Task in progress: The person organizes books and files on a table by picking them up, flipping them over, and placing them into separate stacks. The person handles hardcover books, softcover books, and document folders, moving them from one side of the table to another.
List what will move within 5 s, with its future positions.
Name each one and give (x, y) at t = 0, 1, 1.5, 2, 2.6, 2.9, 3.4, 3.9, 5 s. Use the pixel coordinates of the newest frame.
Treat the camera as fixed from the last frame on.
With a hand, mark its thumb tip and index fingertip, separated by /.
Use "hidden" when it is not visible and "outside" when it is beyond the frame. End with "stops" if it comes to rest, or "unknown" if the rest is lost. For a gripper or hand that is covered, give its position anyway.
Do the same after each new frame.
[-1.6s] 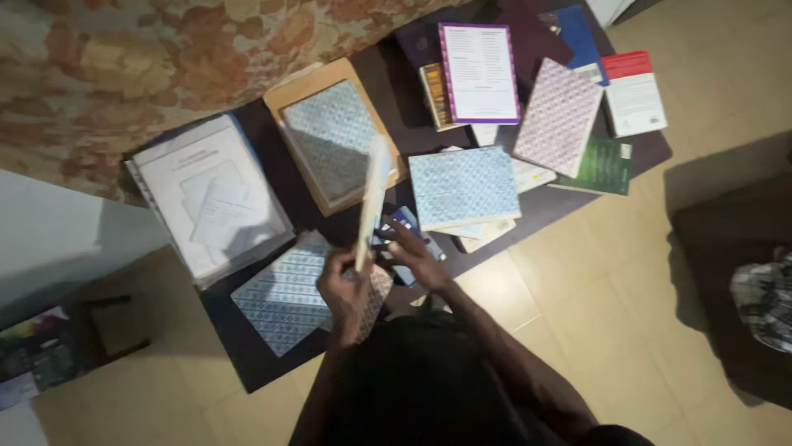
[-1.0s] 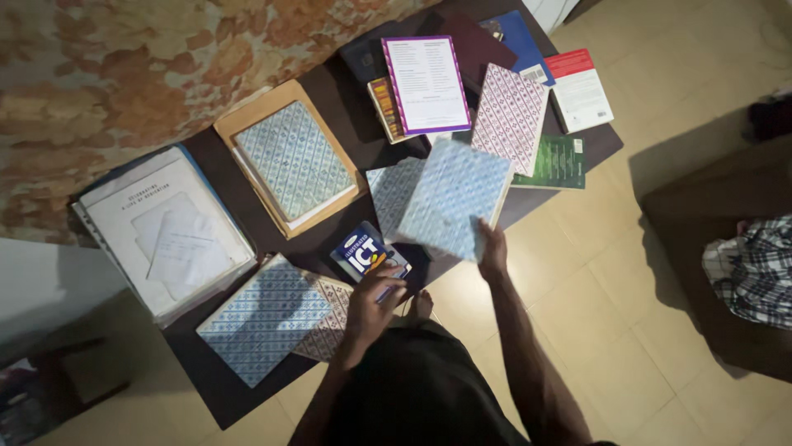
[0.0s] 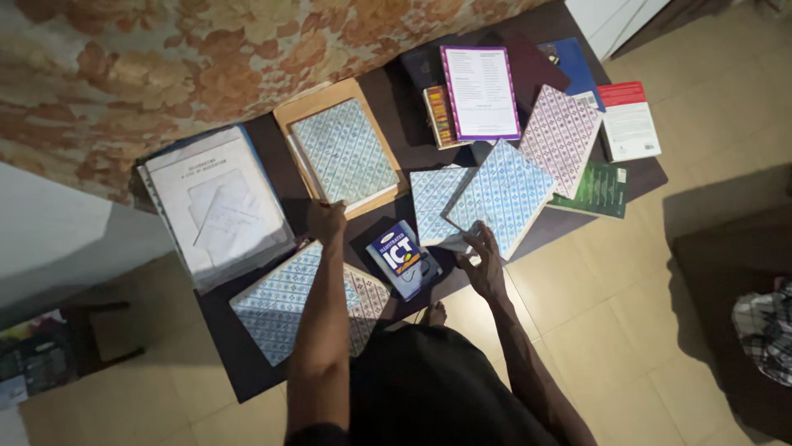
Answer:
worn blue-green patterned notebook: (344, 154) (352, 142) (353, 103) (358, 142) stops
small white paper slips: (228, 218) (228, 218) (228, 218) (228, 218) (228, 218) (223, 224) (225, 227) (270, 222) (267, 216)
white Justice booklet: (219, 207) (219, 207) (219, 207) (219, 207) (219, 207) (219, 207) (219, 207) (219, 207) (199, 207)
left hand: (345, 202)/(329, 203) (359, 184)/(341, 186) (348, 143)/(333, 137) (348, 205)/(333, 183) (237, 243)/(193, 249) (220, 258)/(181, 261) (231, 254)/(189, 242) (271, 238)/(264, 235) (190, 256)/(150, 257)
right hand: (459, 260)/(465, 237) (460, 261)/(463, 237) (461, 262)/(463, 237) (459, 264)/(472, 232) (394, 254)/(391, 236) (339, 277)/(332, 258) (323, 295)/(309, 279) (324, 287)/(314, 268) (347, 285)/(340, 271)

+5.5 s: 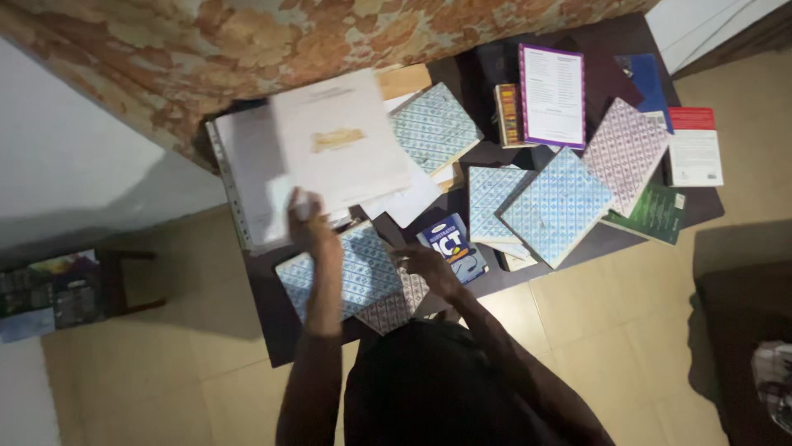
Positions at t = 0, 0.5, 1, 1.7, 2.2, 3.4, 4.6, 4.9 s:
white Justice booklet: (339, 140) (372, 164) stops
clear plastic bag of white documents: (256, 173) (256, 173) (270, 175) (398, 210) (398, 215) (503, 239) (583, 103) (583, 103)
left hand: (320, 201)/(299, 193) (302, 228)/(258, 228) (266, 226)/(240, 232) (430, 276)/(430, 263) (315, 242)/(302, 228) (437, 235)/(447, 226) (312, 255)/(300, 249) (258, 227)/(233, 238)
right hand: (412, 267)/(400, 251) (409, 268)/(400, 253) (406, 270)/(397, 256) (427, 239)/(423, 233) (447, 251)/(443, 244) (535, 251)/(534, 231) (489, 196)/(479, 185) (414, 236)/(402, 225)

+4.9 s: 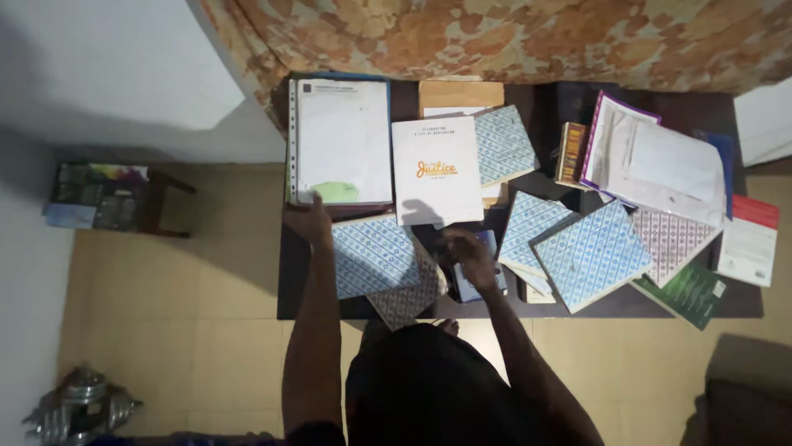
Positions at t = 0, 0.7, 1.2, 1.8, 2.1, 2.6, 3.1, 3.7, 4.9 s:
punched document sleeves with green patch: (340, 141) (347, 150) (337, 193) (382, 222) (431, 249) (432, 248) (433, 249) (416, 252) (416, 252)
navy and olive folder with printed green label: hidden hidden (341, 133) (341, 133) (341, 133) (341, 133) (341, 147) (356, 173) (540, 249)
navy and olive folder with white label: hidden hidden hidden hidden hidden hidden hidden (319, 128) (356, 150)
left hand: (316, 192)/(291, 194) (307, 202)/(303, 206) (313, 254)/(306, 246) (350, 266)/(352, 257) (369, 274)/(374, 263) (333, 209)/(298, 194) (329, 205)/(298, 198) (356, 242)/(361, 247) (352, 201)/(310, 184)
right hand: (459, 247)/(450, 233) (408, 260)/(401, 246) (425, 272)/(412, 249) (427, 267)/(429, 251) (461, 254)/(464, 246) (466, 272)/(469, 261) (468, 274)/(471, 267) (464, 266)/(488, 252) (560, 300)/(558, 295)

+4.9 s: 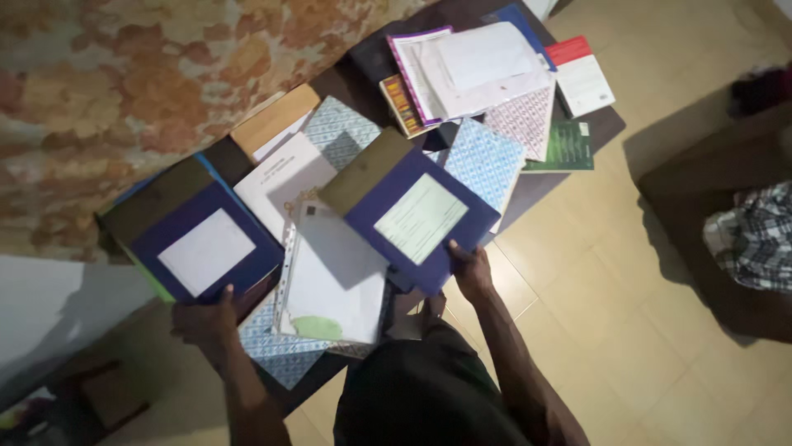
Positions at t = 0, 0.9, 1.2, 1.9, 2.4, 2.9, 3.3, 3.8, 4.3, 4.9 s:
navy and olive folder with printed green label: (411, 211) (453, 147) stops
navy and olive folder with white label: (196, 239) (166, 307) (181, 270) (296, 174) stops
blue and green zip folder with crest: hidden (146, 249) (146, 249) (146, 249) (146, 249) (131, 269) (105, 283) (324, 241) (418, 122) (357, 125)
left hand: (229, 286)/(175, 302) (201, 348)/(196, 341) (232, 323)/(217, 319) (283, 277)/(282, 270) (174, 324)/(158, 334) (167, 316)/(162, 317) (155, 347)/(146, 340) (297, 320)/(300, 310) (384, 268)/(380, 251) (256, 322)/(235, 321)
right hand: (453, 241)/(450, 237) (433, 245)/(419, 236) (424, 237)/(410, 231) (413, 250)/(398, 244) (347, 276)/(335, 268) (330, 284)/(318, 278) (329, 282)/(316, 274) (386, 262)/(387, 235) (431, 188)/(436, 167) (329, 280)/(297, 262)

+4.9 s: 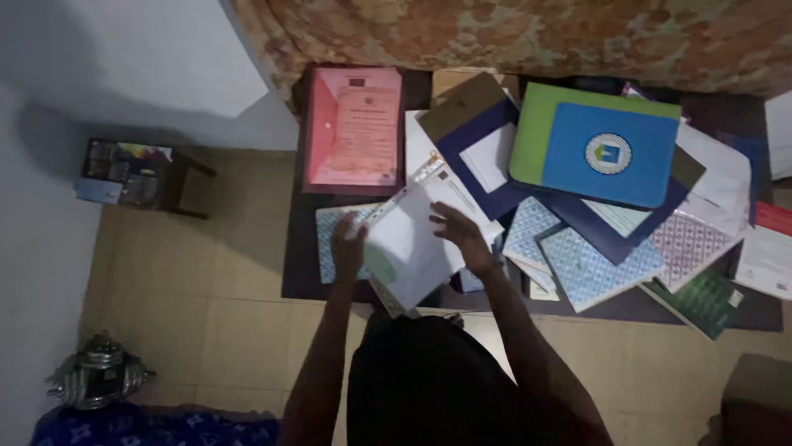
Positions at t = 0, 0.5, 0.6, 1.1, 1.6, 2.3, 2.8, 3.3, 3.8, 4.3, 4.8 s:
pink plastic document wallet: (354, 128) (354, 128) (363, 134) (291, 144) (250, 176) (397, 207) (401, 204) (398, 206) (397, 204) (394, 193) (392, 153)
left hand: (366, 225)/(355, 212) (339, 181)/(318, 178) (332, 180)/(317, 175) (244, 178)/(234, 180) (232, 214)/(221, 186) (345, 248)/(327, 230) (373, 208)/(368, 186) (370, 208)/(371, 199) (367, 257)/(357, 230) (366, 249)/(358, 225) (362, 243)/(359, 220)
right hand: (458, 243)/(444, 209) (431, 244)/(420, 230) (428, 246)/(418, 231) (430, 247)/(420, 227) (373, 244)/(360, 235) (444, 242)/(443, 223) (432, 251)/(443, 229) (431, 254)/(439, 232) (432, 256)/(439, 231) (413, 241)/(428, 208) (418, 219)/(434, 197)

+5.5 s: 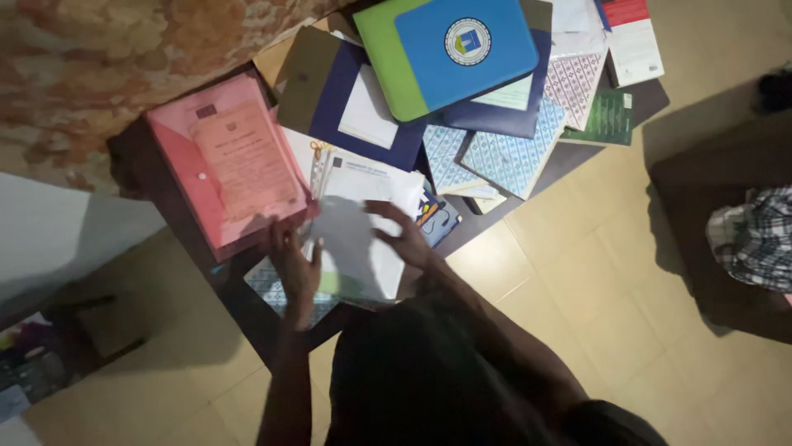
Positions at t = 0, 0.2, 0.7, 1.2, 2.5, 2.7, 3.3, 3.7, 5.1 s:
punched document sleeves with green patch: (363, 227) (363, 227) (363, 227) (363, 227) (383, 228) (387, 236) (243, 159) (233, 165) (233, 165)
small black device with cable: hidden hidden (467, 211) (487, 200) (458, 208) (455, 206) (456, 209) (454, 213) hidden
blue patterned notebook: (287, 285) (287, 285) (287, 285) (287, 285) (287, 285) (287, 285) (287, 285) (287, 285) (412, 187)
left hand: (321, 240)/(296, 223) (369, 264)/(342, 241) (457, 242)/(441, 210) (475, 236)/(465, 209) (349, 253)/(306, 245) (357, 265)/(345, 260) (260, 222)/(217, 217) (368, 271)/(324, 256) (364, 307)/(362, 309)
right hand: (374, 234)/(367, 209) (454, 224)/(458, 203) (467, 229)/(459, 202) (508, 223)/(484, 202) (456, 227)/(451, 214) (455, 230)/(452, 222) (456, 226)/(452, 220) (452, 231)/(453, 224) (436, 191)/(430, 190)

